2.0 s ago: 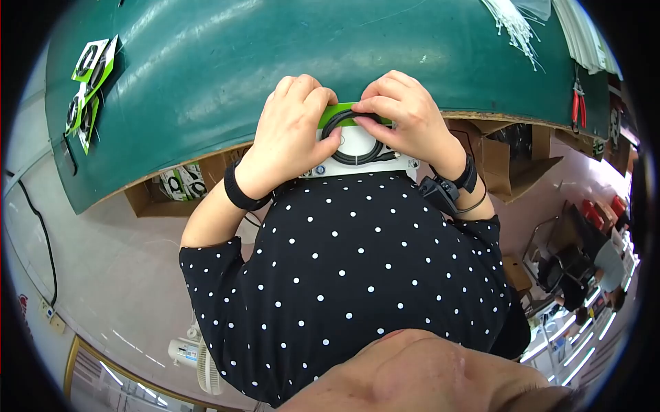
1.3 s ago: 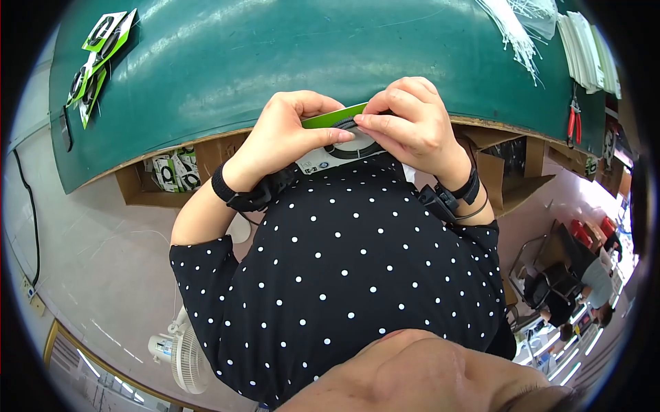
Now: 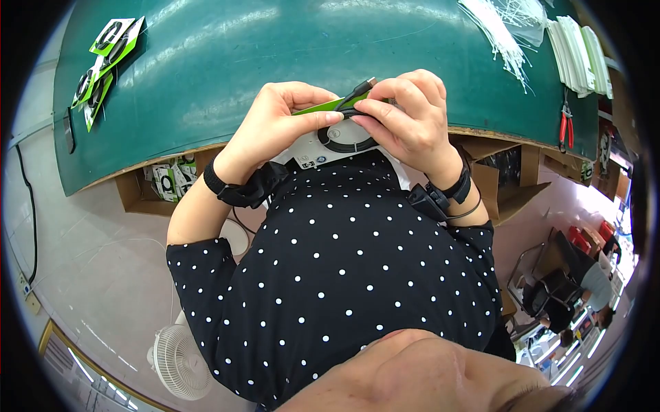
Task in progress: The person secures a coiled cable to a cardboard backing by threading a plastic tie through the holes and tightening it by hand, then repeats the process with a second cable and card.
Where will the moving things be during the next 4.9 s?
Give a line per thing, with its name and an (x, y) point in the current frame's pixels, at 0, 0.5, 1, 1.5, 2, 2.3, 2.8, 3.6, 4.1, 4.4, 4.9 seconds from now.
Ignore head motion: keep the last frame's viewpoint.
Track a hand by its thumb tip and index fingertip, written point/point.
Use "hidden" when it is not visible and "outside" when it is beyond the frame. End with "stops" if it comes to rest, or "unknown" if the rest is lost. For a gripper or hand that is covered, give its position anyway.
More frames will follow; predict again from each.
green and white card with coiled black USB cable: (342, 134) (346, 133) (347, 131) (349, 129) (372, 117) (382, 115) (382, 108) (382, 135) (381, 142) (376, 147) (378, 140)
white plastic zip tie: hidden hidden hidden hidden hidden hidden (509, 39) (479, 49) (386, 100) (390, 101) (394, 96)
left hand: (337, 119)/(339, 106) (339, 119)/(340, 104) (344, 122)/(339, 106) (346, 121)/(345, 106) (338, 126)/(341, 109) (343, 124)/(345, 107) (339, 118)/(340, 100) (344, 139)/(353, 121) (340, 154)/(345, 144) (339, 164)/(343, 157) (343, 157)/(350, 156)
right hand: (366, 115)/(372, 107) (365, 119)/(357, 105) (367, 120)/(361, 108) (369, 121)/(363, 111) (450, 79)/(457, 65) (513, 27)/(519, 31) (509, 37)/(509, 34) (488, 40)/(484, 38) (410, 83)/(405, 76) stops

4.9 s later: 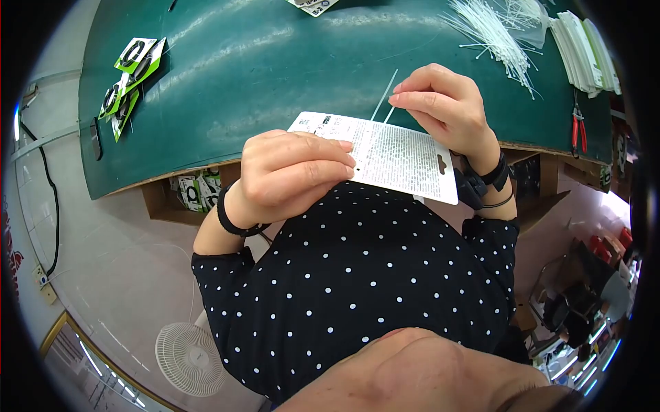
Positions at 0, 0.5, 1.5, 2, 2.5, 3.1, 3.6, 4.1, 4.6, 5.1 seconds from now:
green and white card with coiled black USB cable: (371, 156) (374, 152) (363, 99) (304, 55) (290, 62) (299, 73) (330, 115) (331, 122) (327, 122) (324, 121)
white plastic zip tie: (390, 113) (396, 110) (286, 97) (319, 129) (314, 134) (309, 111) (311, 86) (311, 91) (303, 92) (301, 90)
left hand: (342, 172)/(344, 170) (342, 166)/(344, 165) (321, 110)/(316, 90) (286, 106)/(290, 96) (273, 111)/(276, 103) (280, 105)/(276, 96) (311, 103)/(307, 93) (309, 105)/(314, 100) (304, 103)/(312, 99) (303, 105)/(306, 98)
right hand: (403, 104)/(397, 98) (411, 100)/(406, 95) (419, 72)/(413, 67) (313, 109)/(301, 107) (315, 141)/(313, 139) (335, 126)/(331, 123) (329, 97)/(323, 90) (327, 94)/(323, 89) (317, 98)/(316, 90) (317, 99)/(315, 92)

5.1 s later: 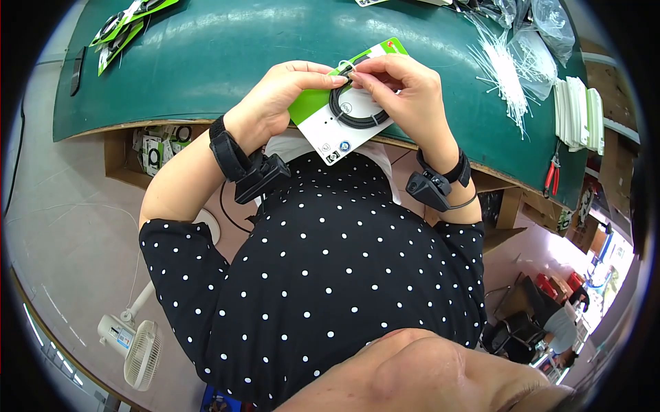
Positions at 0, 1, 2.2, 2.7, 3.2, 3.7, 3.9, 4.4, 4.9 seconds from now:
green and white card with coiled black USB cable: (354, 102) (350, 100) (355, 94) (358, 94) (360, 92) (363, 88) (362, 86) (363, 83) (368, 83)
left hand: (340, 79)/(341, 75) (337, 77)/(335, 73) (341, 76)/(337, 67) (344, 76)/(340, 67) (348, 73)/(343, 64) (349, 69)/(344, 60) stops
right hand: (361, 78)/(361, 71) (357, 81)/(356, 72) (358, 83)/(359, 74) (363, 82)/(365, 76) (364, 78)/(366, 73) (366, 76)/(369, 73) (366, 77)/(366, 75) (367, 76)/(367, 71) (373, 75)/(376, 69)

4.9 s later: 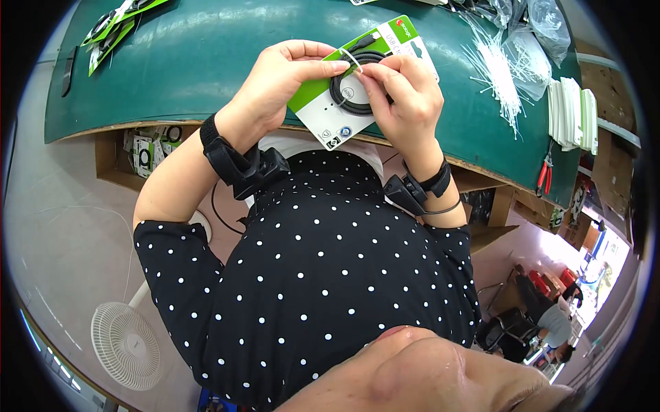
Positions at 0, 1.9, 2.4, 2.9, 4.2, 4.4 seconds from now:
green and white card with coiled black USB cable: (361, 83) (354, 102) (355, 104) (354, 107) (349, 80) (348, 78)
white plastic zip tie: (351, 57) (354, 58) (355, 59) hidden (344, 147) (342, 144)
left hand: (342, 65)/(338, 55) (349, 78)/(344, 70) (349, 81)/(345, 71) (348, 79)/(347, 74) (315, 118)/(328, 116) (314, 116)/(328, 109)

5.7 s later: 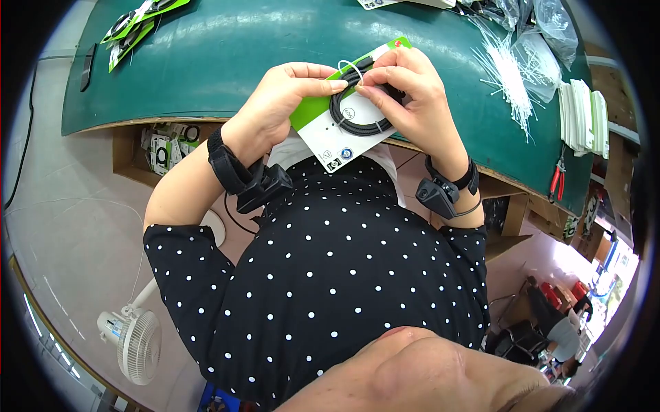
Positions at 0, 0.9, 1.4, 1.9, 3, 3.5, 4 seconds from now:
green and white card with coiled black USB cable: hidden (354, 104) (353, 107) (375, 103) (378, 92) (374, 90) (342, 39)
white plastic zip tie: (351, 65) (344, 71) (343, 72) (336, 77) (341, 74) (337, 73) (312, 31)
right hand: (368, 90)/(373, 83) (365, 89)/(365, 82) (361, 89)/(361, 79) (438, 68)/(434, 57) (373, 101)/(375, 71) (373, 90)/(378, 63) (390, 56)/(395, 40)

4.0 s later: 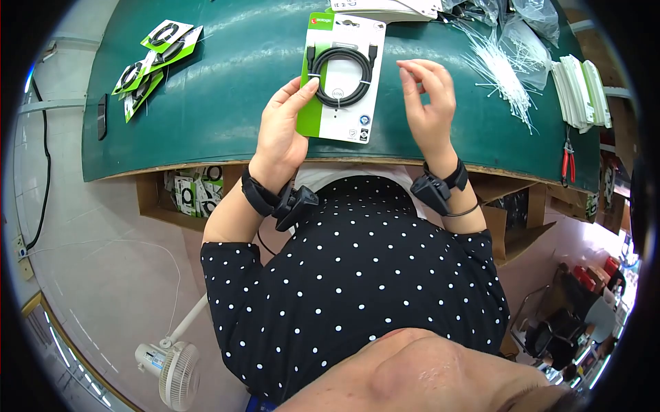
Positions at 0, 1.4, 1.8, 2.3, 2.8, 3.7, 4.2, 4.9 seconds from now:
green and white card with coiled black USB cable: (341, 78) (347, 96) (351, 87) (361, 97) (369, 106) (347, 83) (347, 91) (338, 78)
white plastic zip tie: (313, 75) (326, 108) (329, 105) (336, 111) (343, 116) hidden hidden hidden
left hand: (318, 85)/(319, 76) (340, 118)/(341, 103) (345, 119)/(343, 96) (356, 114)/(350, 89) (359, 115)/(358, 97) (340, 91)/(337, 77) (333, 87)/(337, 78) (320, 70)/(330, 64)
right hand: (386, 86)/(388, 70) (366, 132)/(360, 118) (377, 124)/(371, 109) (379, 92)/(376, 77) (378, 101)/(373, 88) (371, 89)/(386, 60) (364, 84)/(369, 71) (359, 87)/(374, 54)

